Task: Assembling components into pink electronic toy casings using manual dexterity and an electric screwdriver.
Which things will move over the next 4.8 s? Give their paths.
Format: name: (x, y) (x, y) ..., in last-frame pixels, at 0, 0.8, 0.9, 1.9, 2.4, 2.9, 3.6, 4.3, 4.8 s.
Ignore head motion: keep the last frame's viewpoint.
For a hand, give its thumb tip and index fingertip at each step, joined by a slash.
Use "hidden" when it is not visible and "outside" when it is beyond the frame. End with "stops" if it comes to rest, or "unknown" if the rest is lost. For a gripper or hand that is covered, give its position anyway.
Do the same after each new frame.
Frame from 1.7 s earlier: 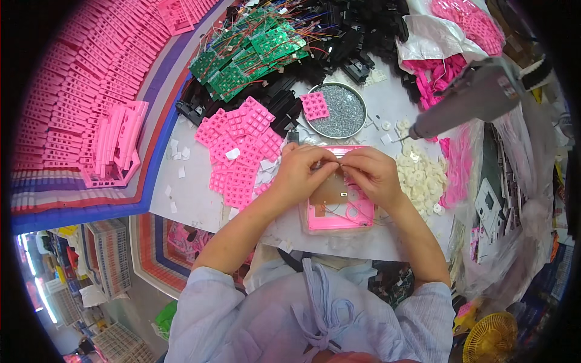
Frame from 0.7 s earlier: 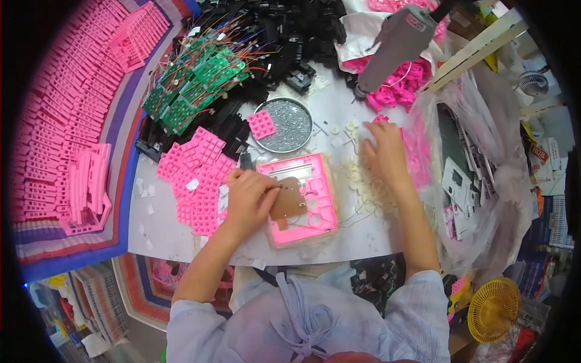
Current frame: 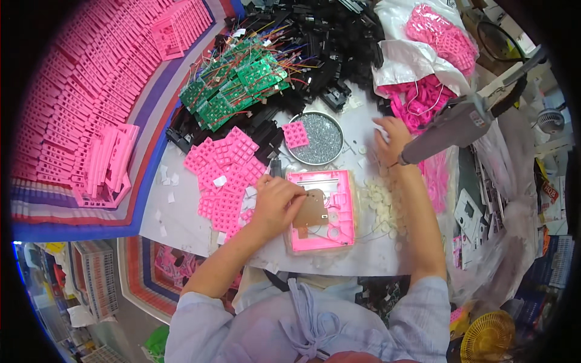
gray electric screwdriver: (449, 127) (449, 127) (449, 127) (449, 127) (449, 127) (415, 69) (436, 162) (427, 214) (389, 199)
black plastic roller housing: hidden (315, 205) (316, 204) (303, 210) (302, 210) (320, 204) (320, 204) (309, 205) (307, 208)
left hand: (301, 198)/(299, 195) (303, 196)/(302, 193) (303, 197)/(302, 193) (305, 202)/(303, 198) (307, 197)/(305, 193) (317, 145)/(314, 144) (324, 200)/(321, 196) (313, 220)/(309, 201) (311, 221)/(306, 201)
right hand: (373, 131)/(374, 119) (333, 219)/(333, 194) (333, 218)/(333, 193) (326, 215)/(315, 200) (324, 220)/(317, 197) (383, 99)/(388, 69) (364, 185)/(368, 153) (337, 221)/(351, 194) (313, 205)/(323, 186)

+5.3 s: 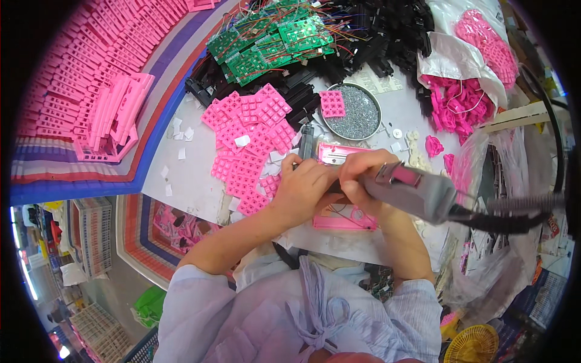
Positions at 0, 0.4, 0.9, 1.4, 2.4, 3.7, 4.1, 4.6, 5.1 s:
gray electric screwdriver: (407, 191) (450, 67) (450, 67) (450, 67) (464, 43) (489, 144) (510, 201) (493, 152) (482, 137)
black plastic roller housing: (335, 186) (350, 157) (347, 159) (348, 155) (350, 160) (350, 160) (350, 160) (358, 160) (355, 161)
left hand: (336, 196)/(336, 175) (335, 171)/(325, 139) (333, 191)/(335, 159) (330, 188)/(339, 162) (354, 117)/(352, 115) (365, 139)/(356, 134) (358, 190)/(356, 184) (354, 171)/(355, 162) (356, 168)/(356, 147)
right hand: (342, 187)/(354, 156) (361, 166)/(357, 145) (364, 156)/(372, 140) (364, 166)/(359, 148) (432, 63)/(436, 43) (413, 144)/(420, 128) (417, 194)/(423, 170) (393, 138)/(403, 127) (367, 136)/(372, 127)

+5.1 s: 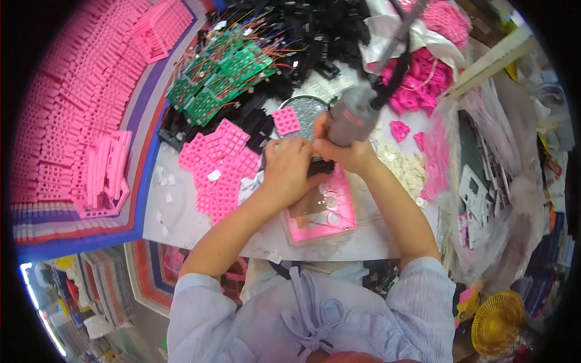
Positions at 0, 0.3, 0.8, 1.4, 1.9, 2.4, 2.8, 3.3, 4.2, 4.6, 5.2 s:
gray electric screwdriver: (352, 116) (348, 104) stops
pink toy casing with circuit board: (320, 200) (280, 202) hidden hidden hidden hidden hidden hidden hidden hidden hidden
black plastic roller housing: (320, 167) (251, 178) hidden hidden hidden hidden hidden hidden hidden hidden hidden
dark pink knob: (399, 130) (398, 129) (338, 196) (331, 201) stops
pink toy casing with grid openings: hidden hidden hidden (85, 181) (83, 171) (296, 186) (298, 212) (272, 186) (295, 192) (305, 189) (296, 198)
printed cartoon face card: hidden hidden hidden hidden hidden hidden hidden (474, 170) (281, 200) (289, 199) (282, 208)
left hand: (323, 173)/(317, 154) (256, 196)/(253, 156) (218, 267)/(216, 242) (264, 189)/(264, 163) (98, 162)/(88, 166) (288, 221)/(278, 188) (267, 209)/(258, 173) (259, 208)/(259, 184) (275, 213)/(234, 175) (286, 215)/(252, 176) (288, 227)/(249, 186)
right hand: (317, 143)/(320, 133) (399, 113)/(404, 105) (351, 184)/(349, 178) (349, 191)/(344, 183) (367, 196)/(365, 190) (326, 202)/(314, 186) (448, 176)/(450, 158) (478, 181)/(475, 176) (316, 206)/(317, 182) (303, 223)/(311, 185) (301, 233)/(308, 189)

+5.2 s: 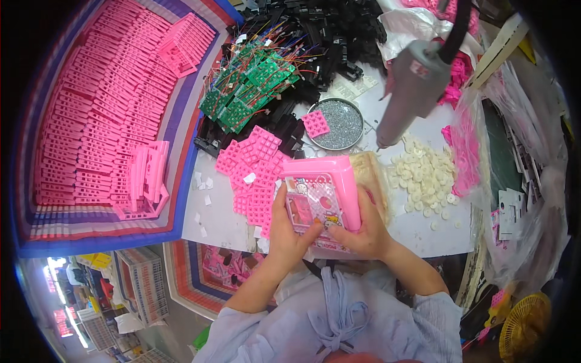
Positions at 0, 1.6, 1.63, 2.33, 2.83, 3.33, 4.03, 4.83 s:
gray electric screwdriver: (410, 91) (410, 91) (410, 91) (410, 91) (410, 91) (410, 91) (410, 91) (441, 59)
pink toy casing with grid openings: (325, 195) (352, 191) (353, 194) (346, 194) stops
left hand: (320, 226)/(283, 187) (315, 207)/(316, 189) (317, 211)/(320, 194) (348, 229)/(353, 214) (346, 207)/(346, 199) (354, 203)/(351, 199) (348, 219)/(353, 204) (345, 131)/(338, 131)
right hand: (331, 230)/(337, 187) (378, 187)/(368, 166) (379, 186)/(368, 166) (380, 179)/(377, 157) (374, 164)/(373, 155) (360, 192)/(359, 187) (367, 196)/(366, 189) (426, 85)/(422, 58)

